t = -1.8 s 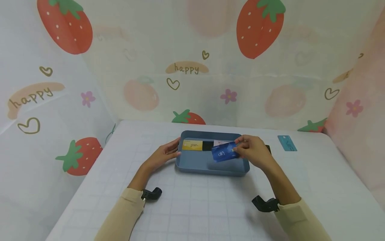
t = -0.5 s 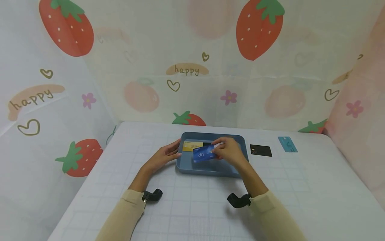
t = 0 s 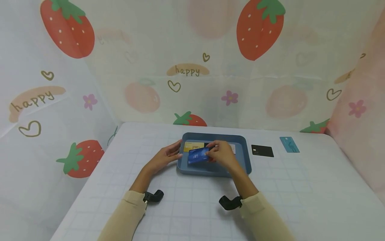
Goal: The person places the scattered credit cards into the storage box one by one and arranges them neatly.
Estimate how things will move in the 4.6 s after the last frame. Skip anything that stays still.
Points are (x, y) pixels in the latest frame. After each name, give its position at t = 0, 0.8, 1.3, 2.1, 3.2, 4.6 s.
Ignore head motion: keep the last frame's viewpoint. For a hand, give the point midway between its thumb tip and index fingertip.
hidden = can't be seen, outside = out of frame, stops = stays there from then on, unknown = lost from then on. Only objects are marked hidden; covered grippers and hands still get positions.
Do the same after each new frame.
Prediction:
dark blue VIP card: (199, 155) (195, 157) (193, 158) (192, 160) stops
right hand: (203, 148) (198, 150) (198, 152) (198, 153) (199, 153) (209, 139)

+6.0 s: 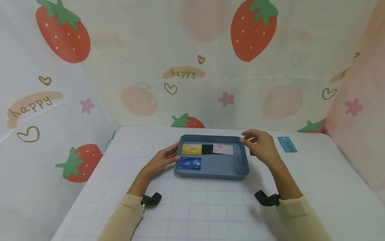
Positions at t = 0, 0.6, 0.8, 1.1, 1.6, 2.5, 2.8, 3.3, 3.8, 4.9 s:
right hand: (236, 136) (249, 139) (252, 141) (254, 142) (256, 146) (256, 150) stops

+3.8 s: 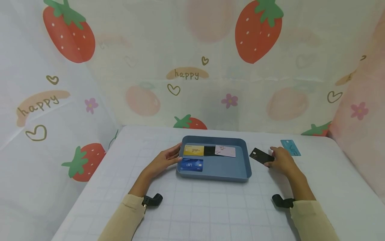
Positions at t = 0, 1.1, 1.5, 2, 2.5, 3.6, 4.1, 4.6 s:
black credit card with chip: (262, 157) (261, 156) (261, 157) (263, 155) (263, 150) (255, 145) (247, 148) (241, 151)
right hand: (260, 154) (258, 155) (260, 152) (262, 149) (262, 145) (256, 140) (249, 142) (242, 144)

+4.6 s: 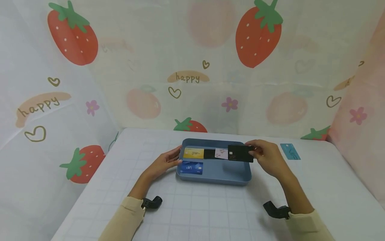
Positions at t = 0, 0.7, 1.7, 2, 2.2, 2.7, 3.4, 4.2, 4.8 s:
black credit card with chip: (241, 153) (231, 158) (219, 166) (218, 167) (217, 168) (215, 168) stops
right hand: (242, 147) (233, 152) (220, 158) stops

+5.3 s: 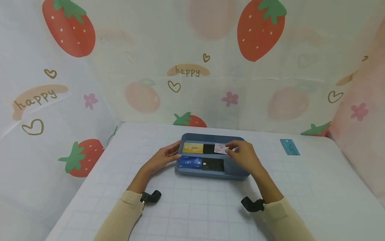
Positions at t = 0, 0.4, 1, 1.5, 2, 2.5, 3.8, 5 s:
right hand: (221, 147) (231, 139) (252, 131) (266, 128) (282, 131) (284, 134) (285, 145) (287, 150)

